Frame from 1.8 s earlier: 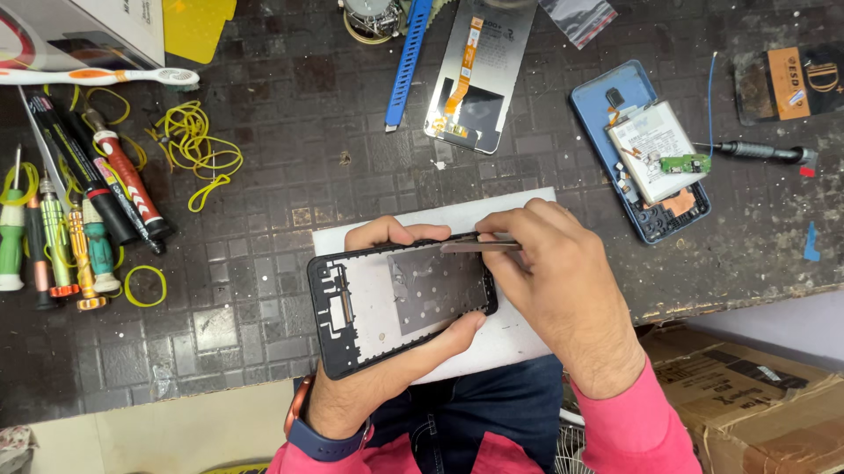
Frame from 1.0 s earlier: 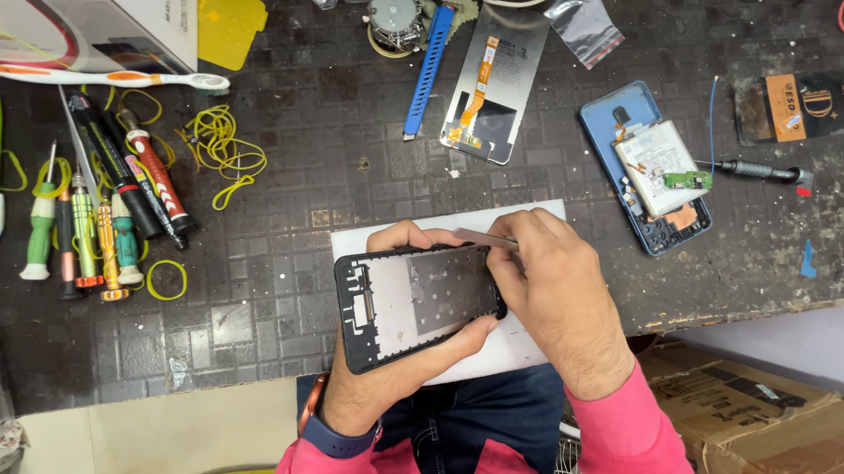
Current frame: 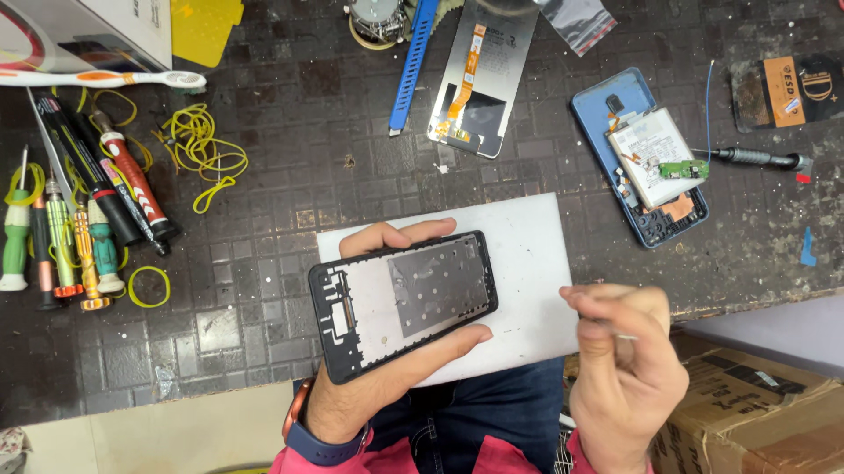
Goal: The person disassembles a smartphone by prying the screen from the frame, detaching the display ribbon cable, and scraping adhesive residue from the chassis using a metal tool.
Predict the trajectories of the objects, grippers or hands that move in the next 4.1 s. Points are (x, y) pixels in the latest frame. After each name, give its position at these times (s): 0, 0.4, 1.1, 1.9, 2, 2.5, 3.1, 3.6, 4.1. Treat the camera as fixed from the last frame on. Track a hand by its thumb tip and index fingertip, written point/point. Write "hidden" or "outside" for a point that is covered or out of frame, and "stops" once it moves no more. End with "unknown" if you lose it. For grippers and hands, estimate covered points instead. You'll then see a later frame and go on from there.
metal tweezers: (617, 329) (587, 355) (584, 366) (563, 366) (568, 367) (529, 307) (550, 293) (526, 310) (507, 294)
right hand: (582, 315)/(582, 301) (541, 335)/(557, 325) (540, 338)/(560, 333) (522, 326)/(544, 334) (526, 328)/(550, 335) (496, 311)/(513, 296) (544, 296)/(536, 296) (499, 311)/(509, 296) (499, 300)/(514, 290)

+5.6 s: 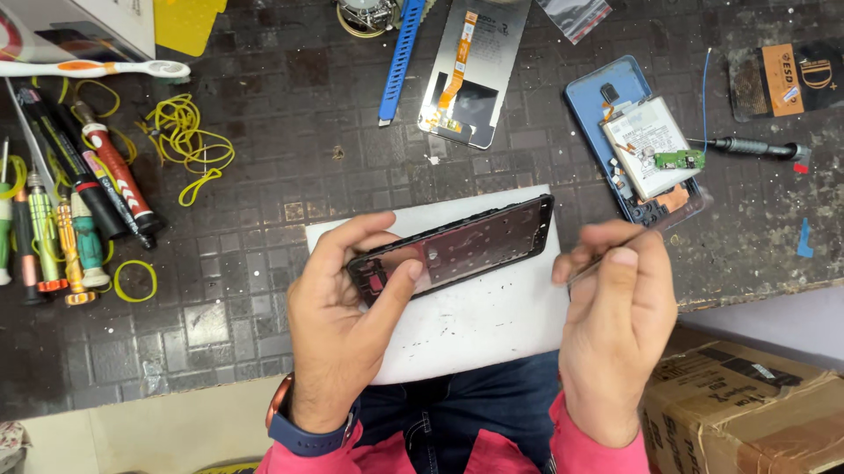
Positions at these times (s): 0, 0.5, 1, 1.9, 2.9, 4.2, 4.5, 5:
metal tweezers: (600, 261) (646, 270) (642, 280) (629, 271) (641, 275) (546, 288) (573, 291) (590, 287)
left hand: (414, 268)/(386, 216) (413, 267)/(389, 221) (412, 265)/(391, 226) (417, 261)/(393, 219) (427, 258)/(397, 218) stops
right hand: (621, 244)/(593, 237) (620, 258)/(621, 251) (621, 265)/(619, 265) (602, 255)/(604, 253) (605, 258)/(608, 254) (511, 287)/(512, 278) (531, 282)/(528, 276) (555, 274)/(556, 270)

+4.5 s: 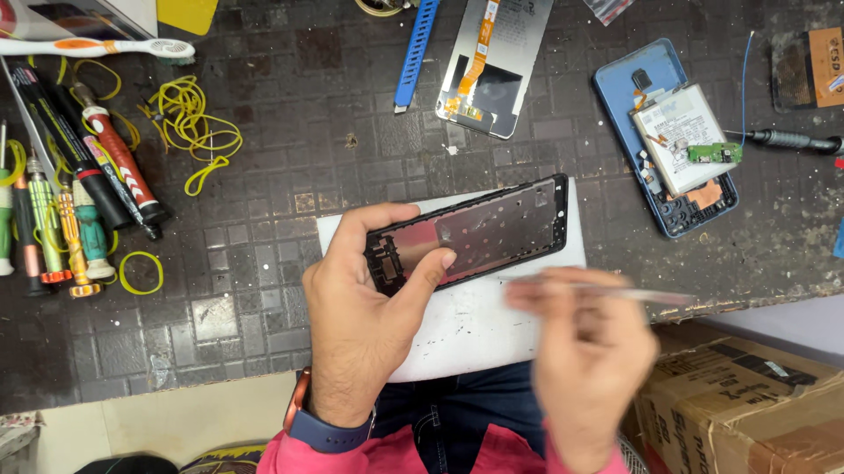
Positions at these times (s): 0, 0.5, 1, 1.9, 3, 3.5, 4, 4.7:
metal tweezers: (600, 290) (618, 286) (614, 281) (551, 285) (480, 316) (492, 308) (518, 300) (634, 324)
left hand: (445, 254)/(412, 212) (446, 250)/(409, 211) (448, 264)/(416, 203) (435, 261)/(373, 221) (436, 263)/(386, 221) (436, 266)/(398, 218) (436, 267)/(388, 220) (445, 265)/(446, 182)
right hand: (555, 279)/(551, 272) (581, 271)/(581, 266) (579, 268)/(577, 263) (516, 282)/(517, 275) (442, 306)/(449, 302) (456, 302)/(457, 295) (477, 292)/(478, 285) (601, 281)/(620, 278)

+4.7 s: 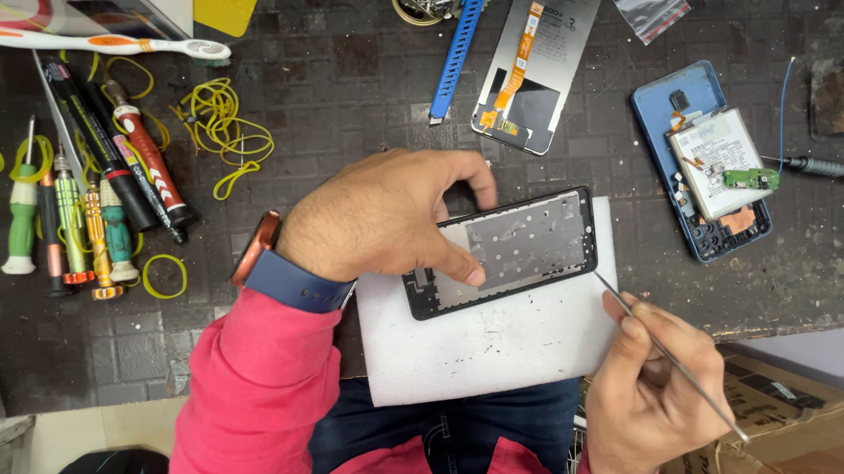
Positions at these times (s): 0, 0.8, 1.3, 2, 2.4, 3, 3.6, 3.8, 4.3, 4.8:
black phone frame: (496, 252) (499, 251) (563, 195) (546, 192) (539, 192) (536, 191) (537, 187) (540, 187) (533, 187) (532, 186)
metal tweezers: (671, 357) (655, 348) (700, 358) (690, 343) (689, 337) (680, 331) (678, 329) (673, 333) (673, 345) (671, 343)
left hand: (479, 286)/(481, 200) (479, 285)/(526, 196) (523, 268)/(544, 184) (557, 271)/(557, 219) (549, 270)/(545, 223) (547, 274)/(546, 214) (552, 270)/(551, 215) (548, 270)/(544, 219) (547, 271)/(545, 224) (549, 268)/(550, 215)
right hand: (638, 310)/(658, 309) (631, 302)/(646, 305) (669, 328)/(679, 325) (648, 321)/(660, 313) (647, 312)/(659, 306) (634, 306)/(646, 301) (625, 309)/(632, 300) (622, 306)/(632, 300) (615, 311)/(625, 305) (612, 307)/(621, 300)

